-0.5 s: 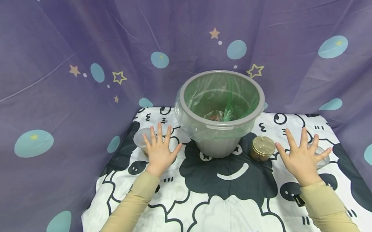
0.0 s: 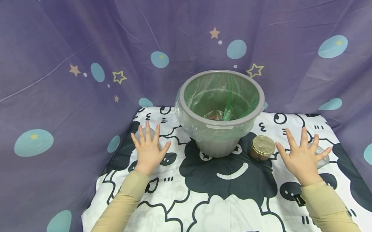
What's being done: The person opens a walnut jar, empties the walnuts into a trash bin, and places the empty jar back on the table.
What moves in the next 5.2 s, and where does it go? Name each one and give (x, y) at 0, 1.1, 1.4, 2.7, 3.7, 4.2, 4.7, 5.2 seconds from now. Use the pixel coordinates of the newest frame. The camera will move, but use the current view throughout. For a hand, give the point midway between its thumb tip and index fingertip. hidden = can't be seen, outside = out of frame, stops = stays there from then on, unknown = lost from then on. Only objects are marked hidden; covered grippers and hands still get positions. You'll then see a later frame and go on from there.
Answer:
clear plastic walnut jar: hidden (149, 144) (149, 144) (161, 148) (191, 161) (204, 165) (208, 166) (208, 167)
translucent plastic jar lid: hidden (145, 137) (145, 137) (160, 139) (200, 158) (214, 163) (221, 164) (221, 165)
left hand: (161, 133) (139, 141) (141, 142) (158, 146) (190, 160) (203, 164) (208, 165) (206, 166)
right hand: (278, 136) (258, 145) (246, 150) (221, 157) (207, 166) (207, 169) (209, 166) (209, 167)

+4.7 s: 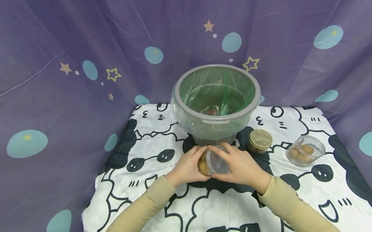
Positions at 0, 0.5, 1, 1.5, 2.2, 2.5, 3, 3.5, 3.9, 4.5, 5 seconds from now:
right hand: (207, 162) (207, 163) (207, 165) (208, 167) (208, 162) (208, 162) (213, 164) (213, 154) (211, 158) (214, 165) (213, 156)

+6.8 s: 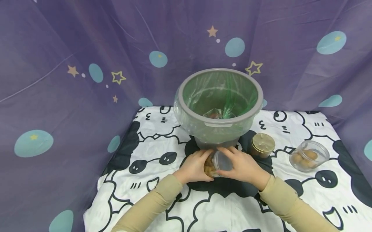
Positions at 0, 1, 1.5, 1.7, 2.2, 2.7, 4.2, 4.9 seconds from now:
clear plastic walnut jar: (211, 164) (212, 163) (209, 162) (207, 162) (196, 157) (185, 154) (175, 150) (171, 147)
translucent plastic jar lid: (223, 162) (229, 159) (240, 158) (244, 161) (249, 167) (252, 170) (255, 173) (257, 173)
left hand: (209, 164) (207, 163) (203, 163) (201, 163) (191, 159) (179, 154) (171, 151) (166, 148)
right hand: (213, 160) (222, 159) (233, 158) (237, 160) (243, 167) (246, 171) (251, 174) (257, 163)

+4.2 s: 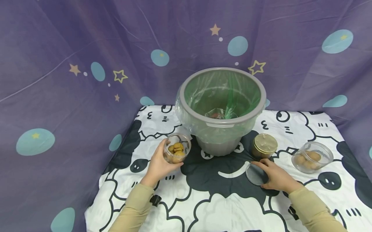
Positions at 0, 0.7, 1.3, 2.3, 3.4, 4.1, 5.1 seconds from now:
clear plastic walnut jar: (176, 150) (172, 146) (167, 145) (165, 144) (162, 117) (172, 100) (180, 86)
left hand: (172, 151) (167, 147) (163, 146) (161, 145) (157, 119) (166, 102) (174, 86)
right hand: (253, 174) (258, 164) (270, 137) (237, 118) stops

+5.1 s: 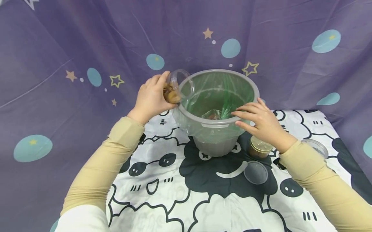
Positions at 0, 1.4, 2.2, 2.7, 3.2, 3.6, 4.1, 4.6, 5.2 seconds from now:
left hand: (169, 88) (175, 89) (178, 89) (179, 88) (179, 88) (182, 84) (179, 82) (180, 82) (175, 85)

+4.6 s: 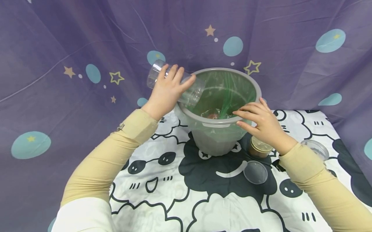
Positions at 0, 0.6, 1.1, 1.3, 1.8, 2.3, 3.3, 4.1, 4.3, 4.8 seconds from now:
clear plastic walnut jar: (176, 84) (173, 85) (173, 88) (171, 87) (159, 90) (155, 105) (158, 124) (159, 128) (158, 128) (156, 130)
left hand: (181, 80) (176, 84) (169, 88) (165, 86) (153, 93) (150, 106) (153, 122) (155, 125) (154, 126) (152, 128)

